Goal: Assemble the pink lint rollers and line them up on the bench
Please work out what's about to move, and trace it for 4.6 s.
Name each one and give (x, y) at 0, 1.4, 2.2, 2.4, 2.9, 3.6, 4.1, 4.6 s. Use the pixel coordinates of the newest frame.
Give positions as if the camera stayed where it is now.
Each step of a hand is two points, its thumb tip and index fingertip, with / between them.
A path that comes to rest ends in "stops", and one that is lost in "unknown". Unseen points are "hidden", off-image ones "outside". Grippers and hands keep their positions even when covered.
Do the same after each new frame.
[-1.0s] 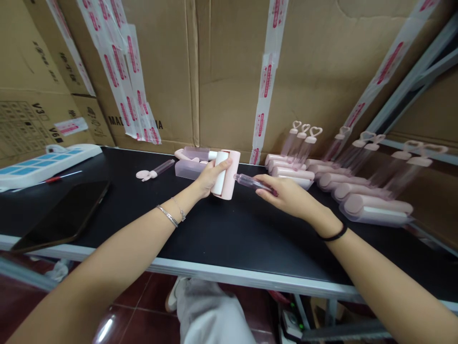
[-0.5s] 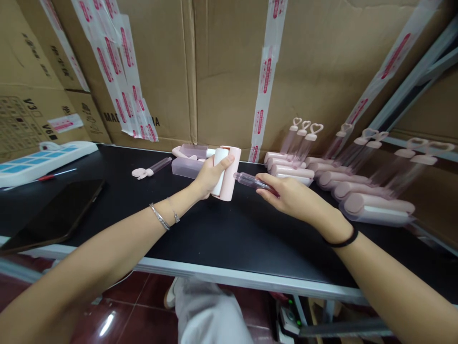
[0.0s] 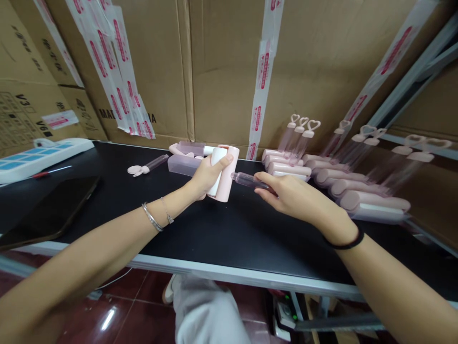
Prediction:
pink lint roller with heart handle: (225, 174) (255, 168) (252, 165) (252, 166) (244, 172) (294, 179) stops
translucent purple roller cover: (183, 166) (183, 166) (228, 173) (226, 173) (231, 177) (292, 189) (295, 191) (295, 191)
pink roller frame: (177, 150) (177, 150) (177, 150) (177, 150) (177, 150) (177, 150) (174, 151) (189, 173)
left hand: (234, 155)/(229, 160) (254, 182)/(245, 158) (228, 152)/(237, 157) (224, 152)/(230, 154) (234, 163)/(229, 157) (238, 189)/(236, 174) (190, 162)/(191, 151) (194, 147)/(192, 154)
right hand: (259, 190)/(257, 183) (268, 157)/(265, 163) (275, 163)/(284, 155) (273, 165)/(281, 157) (265, 169)/(269, 163) (295, 165)/(303, 160) (305, 155)/(322, 146) (319, 146)/(354, 120)

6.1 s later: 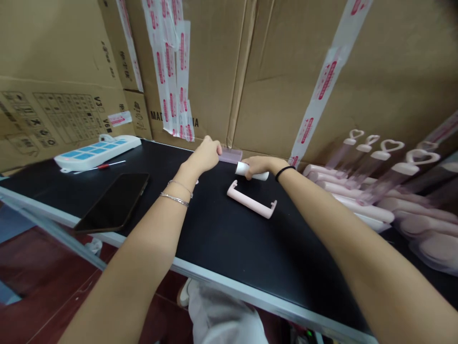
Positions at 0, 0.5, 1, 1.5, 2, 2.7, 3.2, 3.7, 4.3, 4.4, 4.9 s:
pink roller frame: (250, 203) (252, 206) (238, 195) stops
white adhesive roll: (252, 172) (320, 195) (301, 202) (292, 205) (323, 190) (316, 191) (328, 193) (308, 183) (290, 175) (303, 183) (314, 188)
round pink end cap: hidden hidden hidden hidden hidden (300, 176) (306, 180) (289, 175) (270, 169) (279, 178) hidden
round pink end cap: (237, 165) (237, 165) (237, 165) (237, 165) (237, 165) (237, 165) (237, 165) (237, 165) (293, 189) (302, 184) (308, 182)
left hand: (213, 154)/(220, 154) (265, 212)/(260, 205) (281, 168)/(289, 175) (265, 168)/(269, 168) unknown
right hand: (249, 179)/(240, 173) (296, 201)/(290, 182) (287, 211)/(284, 191) (280, 216)/(277, 195) (301, 197)/(303, 175) (296, 202)/(295, 180) (297, 199)/(297, 179) (310, 183)/(308, 169) (301, 190)/(297, 187) (312, 181)/(305, 180) (345, 173)/(303, 162)

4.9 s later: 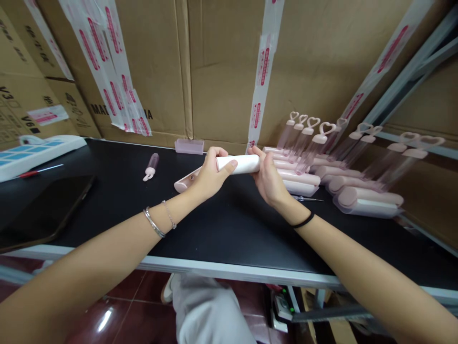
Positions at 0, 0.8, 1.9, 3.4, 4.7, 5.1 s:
pink roller frame: (186, 181) (198, 179) (221, 179) (234, 184) (245, 181) (244, 180)
white adhesive roll: (238, 164) (246, 173) (238, 175) (243, 187) (248, 180) (246, 179)
left hand: (235, 162)/(225, 158) (206, 179)/(201, 175) (230, 157)/(225, 151) (241, 190)/(234, 182) (244, 189)/(230, 184) (240, 186)/(231, 182)
right hand: (272, 149)/(248, 145) (251, 160)/(261, 156) (243, 169)/(250, 157) (245, 194)/(236, 185) (240, 191)/(238, 182) (238, 188)/(237, 179)

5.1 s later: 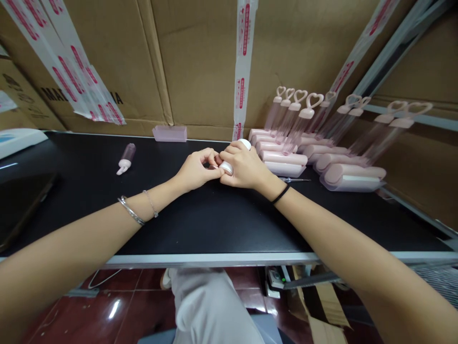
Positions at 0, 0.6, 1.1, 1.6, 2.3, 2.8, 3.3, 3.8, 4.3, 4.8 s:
pink roller frame: (223, 165) (222, 163) (218, 158) (214, 157) (225, 146) (214, 158) (212, 173) (216, 160) (215, 155) (211, 159)
white adhesive roll: (230, 164) (229, 163) (225, 158) (218, 157) (231, 154) (221, 163) (217, 174) (221, 162) (215, 165) (213, 164)
translucent handle with heart loop: (127, 158) (127, 158) (127, 158) (127, 158) (127, 158) (144, 153) (229, 143) (247, 148) (243, 149) (229, 159)
left hand: (223, 173)/(213, 169) (224, 164)/(217, 159) (222, 166)/(208, 158) (219, 169)/(216, 152) (201, 143)/(197, 136) (156, 159)/(154, 163) (222, 161)/(219, 140) (222, 177)/(206, 154) (200, 175)/(214, 153) (206, 171)/(199, 160)
right hand: (222, 175)/(221, 166) (217, 173)/(221, 160) (217, 167)/(221, 156) (224, 165)/(222, 147) (232, 147)/(238, 143) (224, 159)/(227, 153) (223, 148)/(219, 152) (238, 137)/(247, 144) (236, 145)/(241, 146) (235, 164)/(235, 159)

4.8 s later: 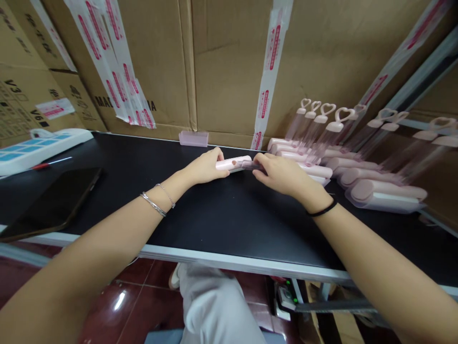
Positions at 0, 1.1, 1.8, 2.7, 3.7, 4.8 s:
pink roller frame: (233, 164) (228, 159) (232, 158) (261, 152) (257, 149) (274, 137)
white adhesive roll: (235, 169) (216, 156) (221, 154) (250, 158) (251, 161) (260, 148)
translucent handle with heart loop: (252, 165) (243, 164) (244, 165) (302, 139) (304, 129) (332, 112)
translucent purple roller cover: (194, 139) (194, 139) (194, 139) (194, 139) (194, 140) (248, 180)
left hand: (229, 175)/(222, 164) (234, 145)/(228, 147) (242, 148)/(232, 142) (221, 138)/(214, 125) (191, 151)/(190, 142) (239, 189)/(240, 149)
right hand: (257, 171)/(257, 166) (248, 173)/(246, 165) (245, 174)/(244, 164) (271, 137)/(273, 148) (268, 140)/(272, 146) (290, 125)/(289, 128)

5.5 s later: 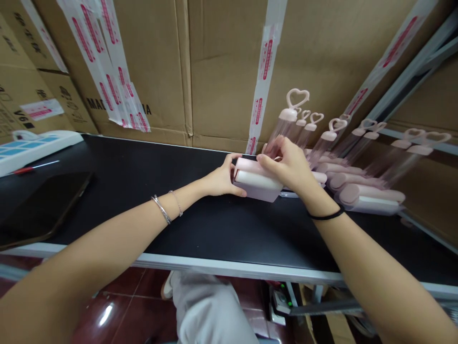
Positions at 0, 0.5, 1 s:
pink roller frame: (255, 167) (247, 175) (244, 170)
white adhesive roll: (255, 180) (248, 185) (244, 180)
translucent handle with heart loop: (283, 130) (264, 141) (252, 140)
left hand: (245, 197)/(241, 157) (242, 194)/(237, 157) (236, 186)/(235, 166)
right hand: (257, 157)/(269, 157) (246, 167)/(256, 166) (301, 187)/(294, 189)

